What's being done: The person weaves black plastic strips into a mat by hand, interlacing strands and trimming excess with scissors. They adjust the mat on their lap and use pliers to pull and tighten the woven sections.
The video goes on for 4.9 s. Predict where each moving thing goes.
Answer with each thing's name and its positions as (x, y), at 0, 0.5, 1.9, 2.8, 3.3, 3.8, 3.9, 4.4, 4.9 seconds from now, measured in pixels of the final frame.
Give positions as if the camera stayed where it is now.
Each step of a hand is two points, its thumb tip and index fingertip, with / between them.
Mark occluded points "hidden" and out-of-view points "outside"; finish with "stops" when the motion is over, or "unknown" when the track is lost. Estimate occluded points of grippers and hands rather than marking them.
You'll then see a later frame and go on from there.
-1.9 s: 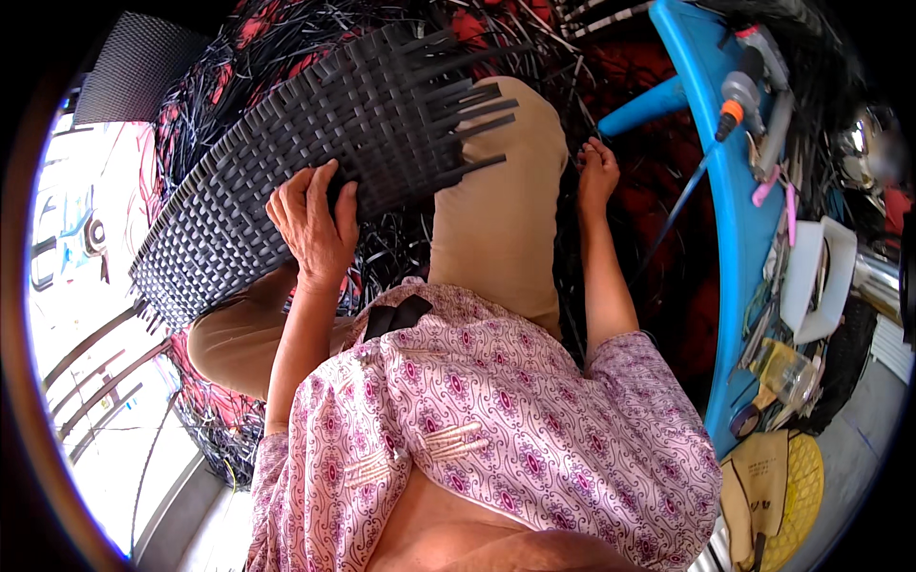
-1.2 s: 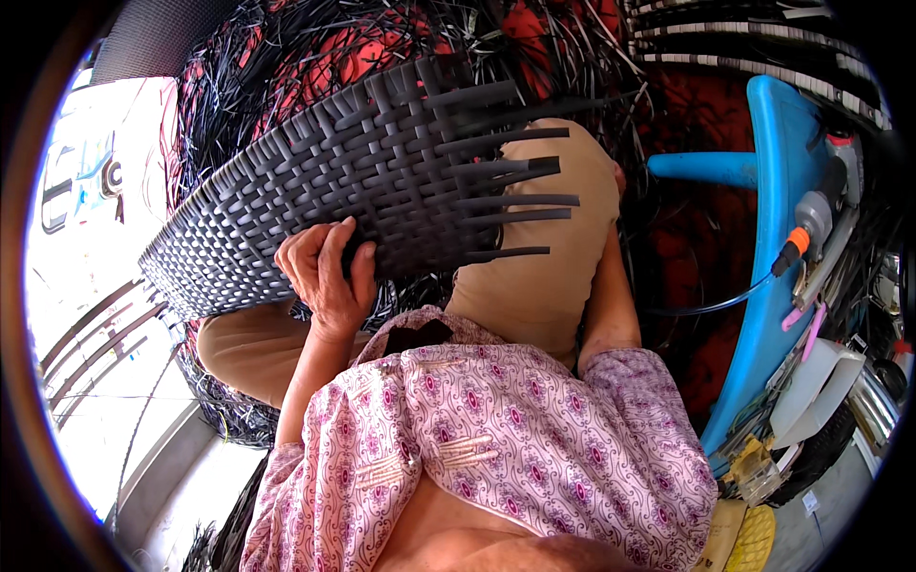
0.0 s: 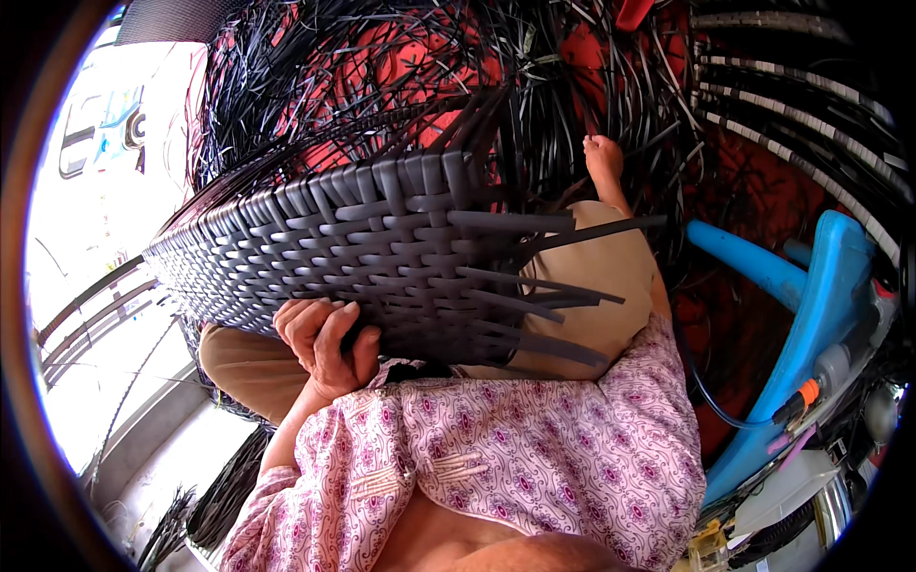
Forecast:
black woven mat: (343, 257) (342, 218) (276, 221) (297, 212) stops
black plastic strip: (644, 147) hidden outside (269, 356) (311, 415) (422, 350) (452, 400) (495, 438) (457, 450)
left hand: (369, 327)/(347, 304) (378, 315)/(357, 297) (341, 405)/(290, 388) (122, 343)/(117, 343) (444, 493)/(430, 478) (263, 366)/(244, 346) (308, 410)/(286, 392) (337, 407)/(312, 396) (439, 447)/(473, 431)
right hand: (582, 141)/(587, 140) (625, 197)/(617, 192) unknown

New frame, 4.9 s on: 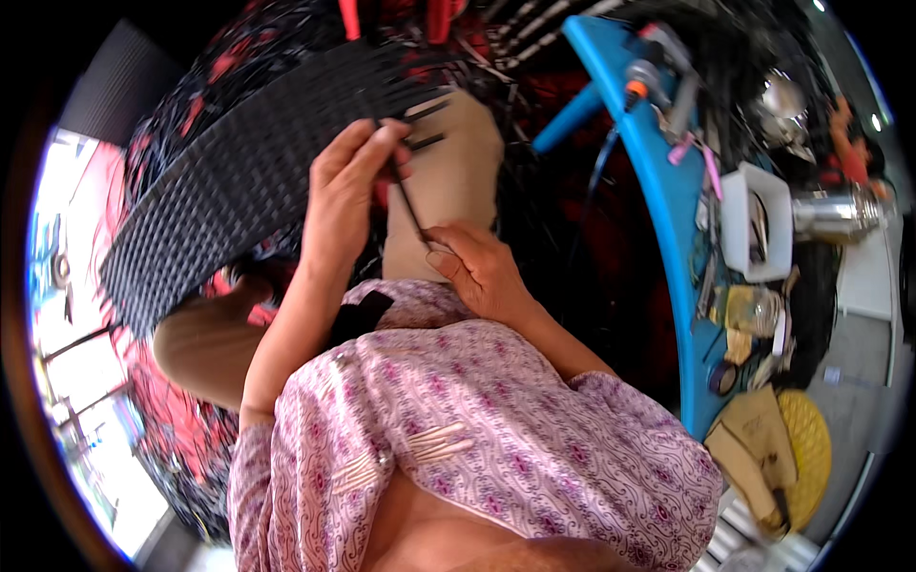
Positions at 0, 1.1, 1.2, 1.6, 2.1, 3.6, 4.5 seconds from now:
black plastic strip: (406, 200) (427, 256) (432, 254) (486, 76) (454, 84) (507, 125) (493, 134)
pink-handled scissors: (697, 146) (719, 160) (747, 158) (572, 91) (522, 112) (524, 165) (519, 171)
left hand: (388, 128)/(408, 135) (413, 142)/(427, 155) (428, 133)/(441, 150) (481, 90)/(500, 108) (451, 104)/(460, 114) (498, 139)/(502, 141) (484, 145)/(488, 151)
right hand: (453, 243)/(445, 224) (741, 167)/(743, 170) (762, 165)/(768, 168) (587, 149)/(605, 122) (494, 192)/(464, 130) (502, 213)/(496, 183) (493, 226)/(490, 187)

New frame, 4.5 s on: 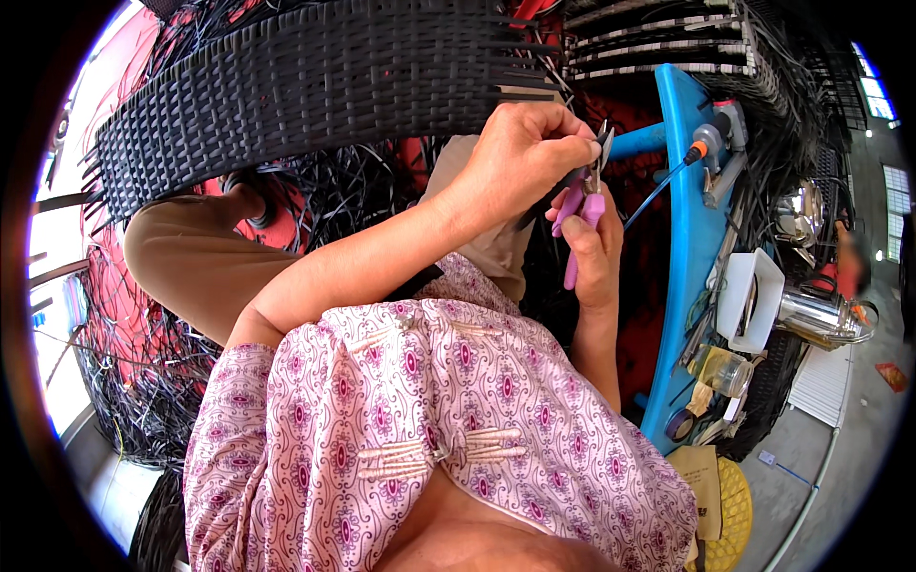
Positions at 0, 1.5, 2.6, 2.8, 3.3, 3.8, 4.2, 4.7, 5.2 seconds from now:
black plastic strip: (597, 139) (575, 197) (599, 297) (628, 330) (639, 304) (634, 302) (632, 302) (615, 309) (563, 309)
pink-handled scissors: (591, 179) (722, 223) stops
pointed metal weaving tool with green cord: (720, 265) hidden (723, 285) (716, 294) (718, 269) (714, 272) (721, 285) (753, 289) (627, 185)
left hand: (587, 146)/(584, 152) (580, 149)/(574, 154) (589, 173)/(584, 174) (589, 180)/(583, 183) (579, 172)/(575, 174) (574, 170)/(570, 173) (574, 168)/(569, 173) (602, 226)/(599, 227) (629, 211)/(648, 164)
right hand: (565, 221)/(565, 184) (729, 218)/(751, 235) (710, 307)/(715, 305) (714, 315)/(713, 315) (717, 284)/(718, 288) (714, 289)/(711, 291) (721, 301)/(718, 309) (754, 331)/(756, 335) (660, 244)/(634, 244)

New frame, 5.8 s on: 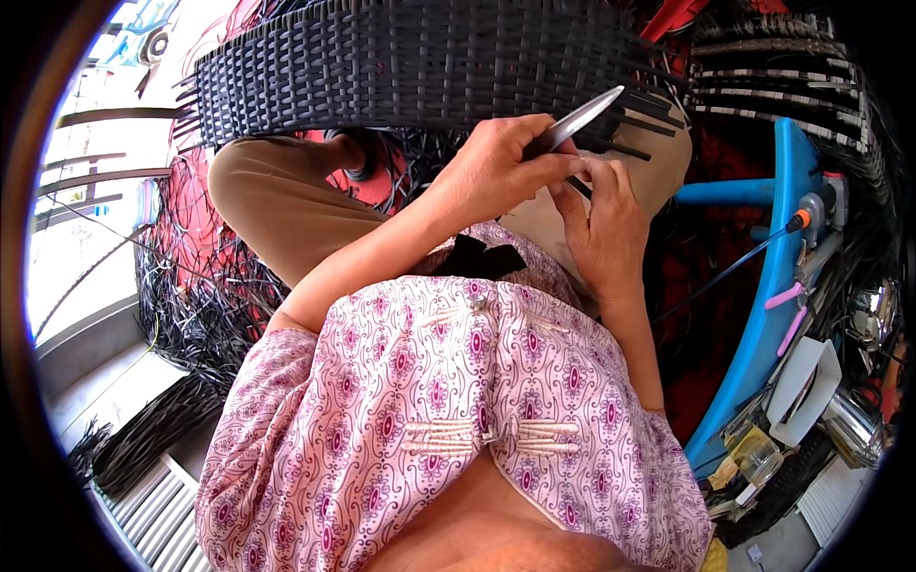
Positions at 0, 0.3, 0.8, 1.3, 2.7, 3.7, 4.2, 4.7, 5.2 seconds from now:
black plastic strip: (578, 186) (584, 153) (633, 114) (629, 113) (624, 108) (631, 96) (642, 86) (650, 93) (606, 73)
pointed metal weaving tool with green cord: (561, 130) (543, 108) (549, 84) (544, 77) (547, 72) (563, 77) (546, 76) (543, 76) (506, 71)
left hand: (575, 167)/(563, 154) (556, 135)/(546, 131) (540, 94)/(564, 67) (518, 84)/(561, 62) (538, 75)/(553, 61) (559, 85)/(569, 67) (538, 83)/(543, 66) (531, 81)/(536, 66) (492, 78)/(502, 60)
right hand: (552, 184)/(582, 168) (603, 163)/(606, 164) (638, 102)/(641, 107) (633, 102)/(636, 108) (630, 100)/(630, 107) (641, 102)/(652, 111) (608, 85)/(628, 99) (629, 92)/(634, 81) (607, 85)/(598, 71)

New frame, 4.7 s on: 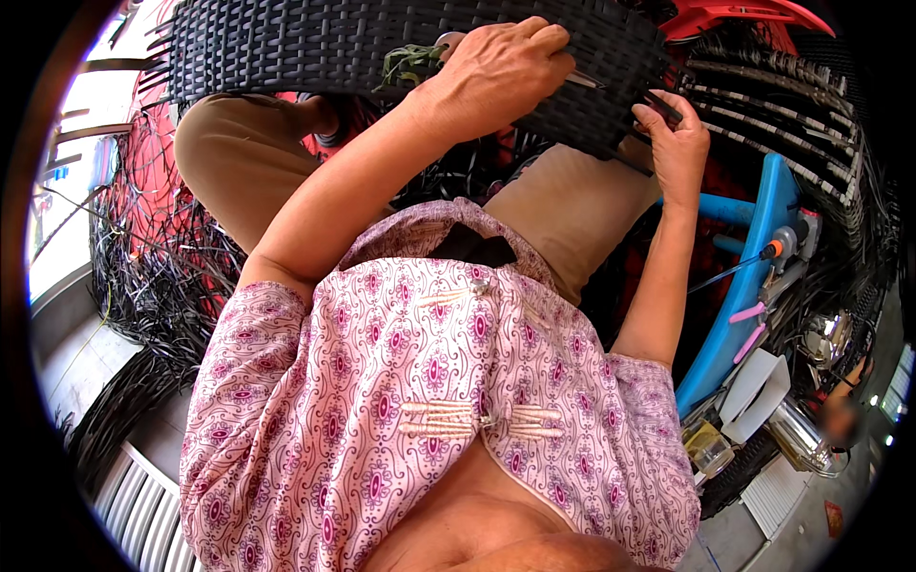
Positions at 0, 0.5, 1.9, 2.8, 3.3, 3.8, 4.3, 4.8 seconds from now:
black plastic strip: (661, 110) (630, 86) (646, 88) (598, 71) (614, 90) (608, 87) (600, 83) (621, 79)
pointed metal weaving tool with green cord: (568, 76) (531, 63) (534, 56) (548, 64) (552, 67) stops
left hand: (555, 79)/(564, 65) (514, 67)/(529, 50) (529, 60)/(530, 47) (545, 69)/(553, 53) stops
right hand: (641, 104)/(647, 95) (628, 98)/(624, 84) (698, 76)/(684, 63) (634, 49)/(617, 47) (612, 94)/(619, 87) (612, 88)/(621, 90) (602, 84)/(610, 83) (623, 99)/(618, 64)

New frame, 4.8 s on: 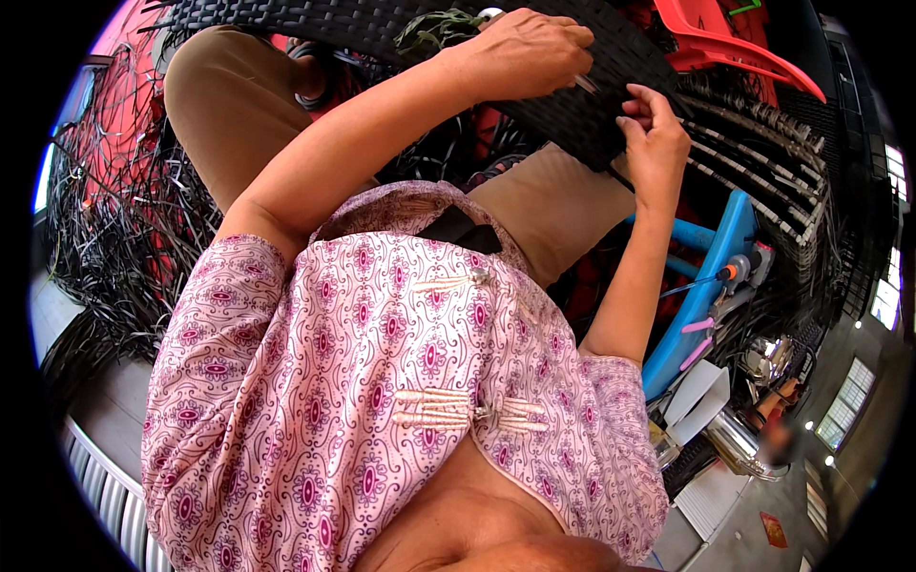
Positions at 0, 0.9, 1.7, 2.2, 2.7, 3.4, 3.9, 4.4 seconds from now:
black plastic strip: (630, 103) (594, 88) (579, 28) (625, 100) (616, 99) (595, 96) (593, 93) (583, 68)
pointed metal weaving tool with green cord: (578, 79) (544, 63) outside (534, 48) (553, 61) (550, 61) (551, 62) (531, 50)
left hand: (566, 79)/(576, 69) (528, 59)/(539, 46) (515, 42)/(531, 37) (524, 49)/(532, 37) (551, 66)/(546, 46) (550, 70)/(545, 50) (549, 69)/(546, 51) (528, 53)/(528, 33)
right hand: (627, 121)/(631, 90) (592, 88)/(599, 87) (587, 31)/(579, 23) (691, 99)/(683, 92) (661, 81)/(657, 69) (603, 101)/(608, 101) (601, 102)/(603, 102) (575, 75)/(581, 59)

